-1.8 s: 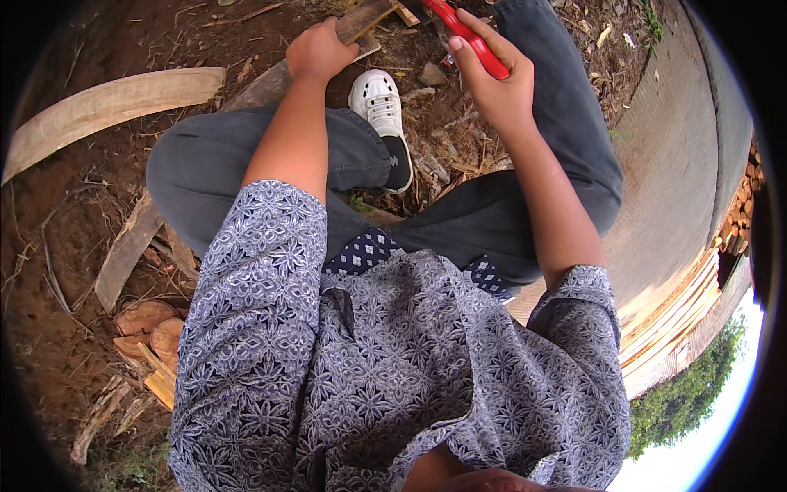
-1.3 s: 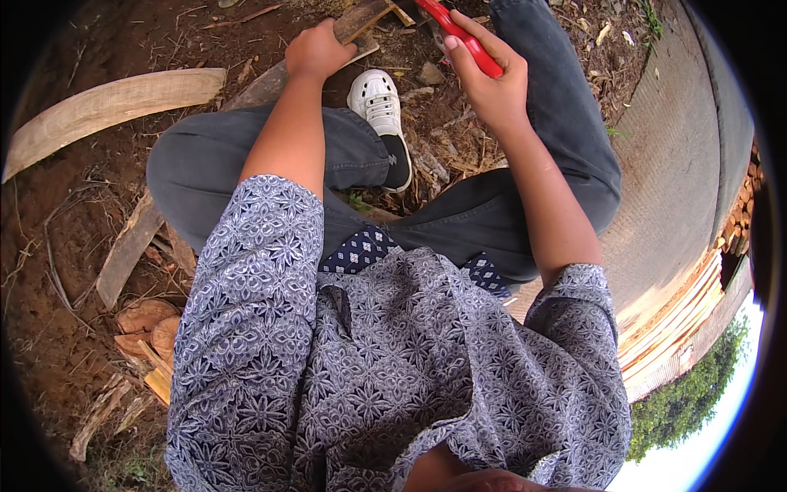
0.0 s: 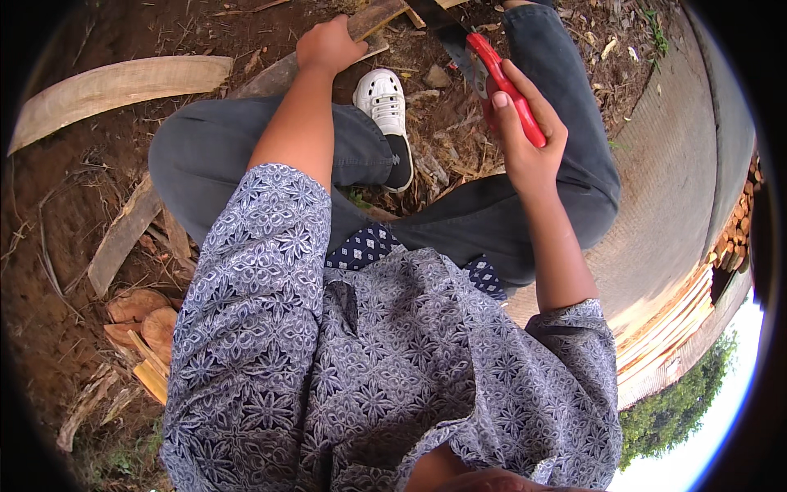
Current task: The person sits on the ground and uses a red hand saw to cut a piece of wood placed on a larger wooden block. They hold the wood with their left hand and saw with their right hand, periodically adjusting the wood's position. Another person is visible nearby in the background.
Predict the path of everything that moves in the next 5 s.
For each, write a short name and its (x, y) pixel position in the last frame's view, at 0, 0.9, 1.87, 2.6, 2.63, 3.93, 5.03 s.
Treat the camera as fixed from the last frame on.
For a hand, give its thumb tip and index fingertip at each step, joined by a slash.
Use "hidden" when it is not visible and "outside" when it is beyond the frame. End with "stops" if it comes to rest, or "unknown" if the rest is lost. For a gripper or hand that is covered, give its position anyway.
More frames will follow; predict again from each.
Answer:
red-handled hand saw: (473, 58) (527, 142) (484, 73) (458, 35) (460, 41) (458, 41) (471, 73)
right hand: (497, 98)/(507, 69) (557, 202)/(568, 166) (510, 110)/(515, 81) (475, 70)/(477, 43) (478, 75)/(481, 48) (472, 76)/(475, 49) (486, 122)/(494, 93)

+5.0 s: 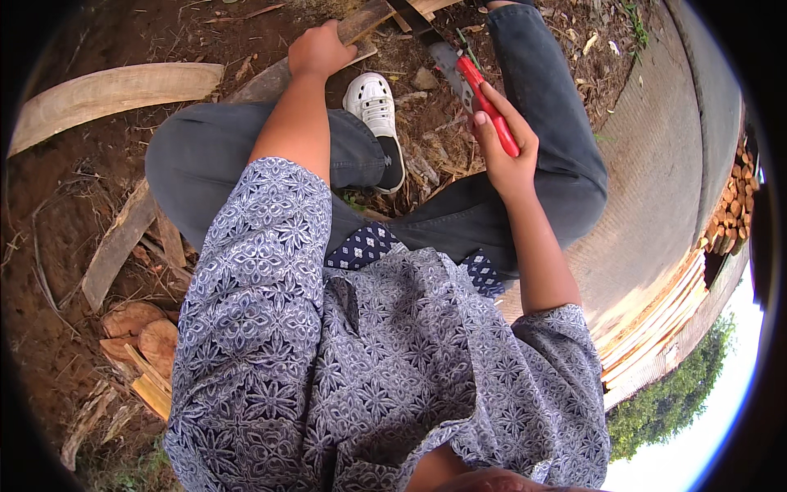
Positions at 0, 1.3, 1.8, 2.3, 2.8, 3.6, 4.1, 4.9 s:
red-handled hand saw: (459, 70) (434, 39) (446, 54) (439, 48) (472, 53) (499, 60) (482, 67) (469, 52)
short wooden slat: (358, 23) (357, 29) (360, 29) (365, 35) stops
left hand: (350, 50)/(334, 30) (353, 51)/(336, 31) (355, 57)/(340, 33) (367, 58)/(348, 42) (366, 57)/(347, 40) (370, 62)/(349, 54) (373, 61)/(355, 52) (370, 68)/(349, 55)
right hand: (476, 117)/(482, 89) (451, 65)/(447, 39) (463, 105)/(468, 73) (455, 88)/(456, 53) (503, 78)/(503, 51) (549, 98)/(543, 54) (518, 112)/(519, 82) (503, 82)/(500, 51)

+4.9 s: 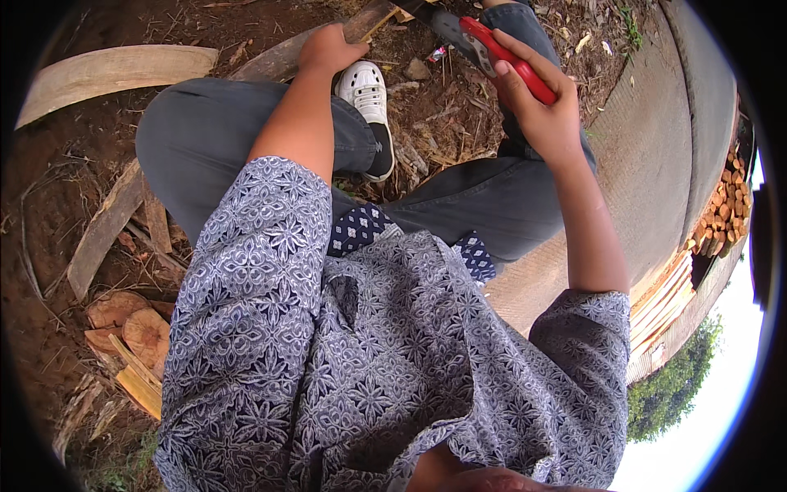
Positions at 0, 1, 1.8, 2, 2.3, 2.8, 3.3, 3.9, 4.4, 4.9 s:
red-handled hand saw: (465, 37) (464, 39) (465, 54) (464, 31) (488, 27) (539, 53) (653, 137) (690, 214) hidden outside
short wooden slat: (362, 25) (365, 33) (361, 32) (359, 39) (361, 37) (342, 36) outside (153, 89) (132, 159) (146, 244)
left hand: (364, 58)/(343, 45) (372, 54)/(350, 48) (365, 53)/(349, 47) (370, 50)/(362, 53) (369, 47)/(343, 33) (348, 19)/(354, 31) outside (88, 106)/(162, 15) (94, 167)/(134, 111) (133, 230)/(128, 227)
right hand: (498, 66)/(495, 38) (502, 84)/(500, 47) (499, 96)/(501, 69) (505, 61)/(507, 39) (534, 41)/(531, 25) (589, 86)/(584, 63) (678, 219)/(670, 180) (691, 286)/(698, 248) unknown

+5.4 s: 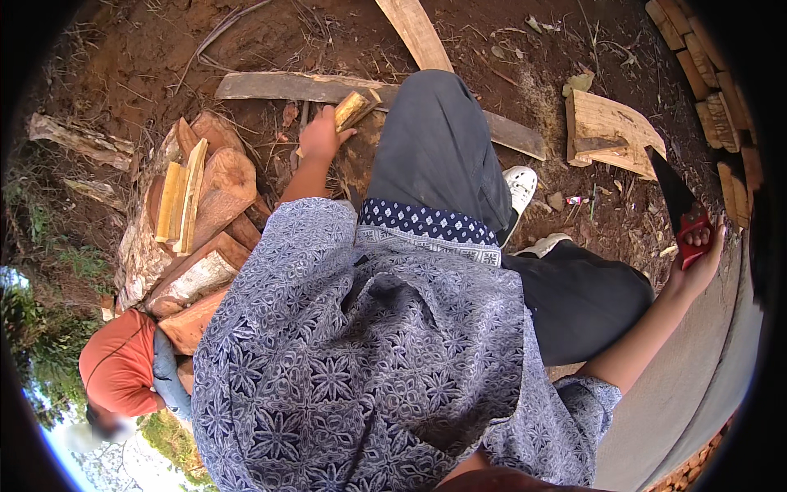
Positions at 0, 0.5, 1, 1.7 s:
red-handled hand saw: (684, 209) (683, 237) (683, 232) (677, 235)
left hand: (353, 132)/(329, 117) (355, 140)/(330, 125) (364, 133)/(340, 113) (354, 108)/(323, 91)
right hand: (721, 228)/(715, 213) (719, 265)/(713, 247) (716, 256)/(713, 241) (711, 251)/(702, 252)

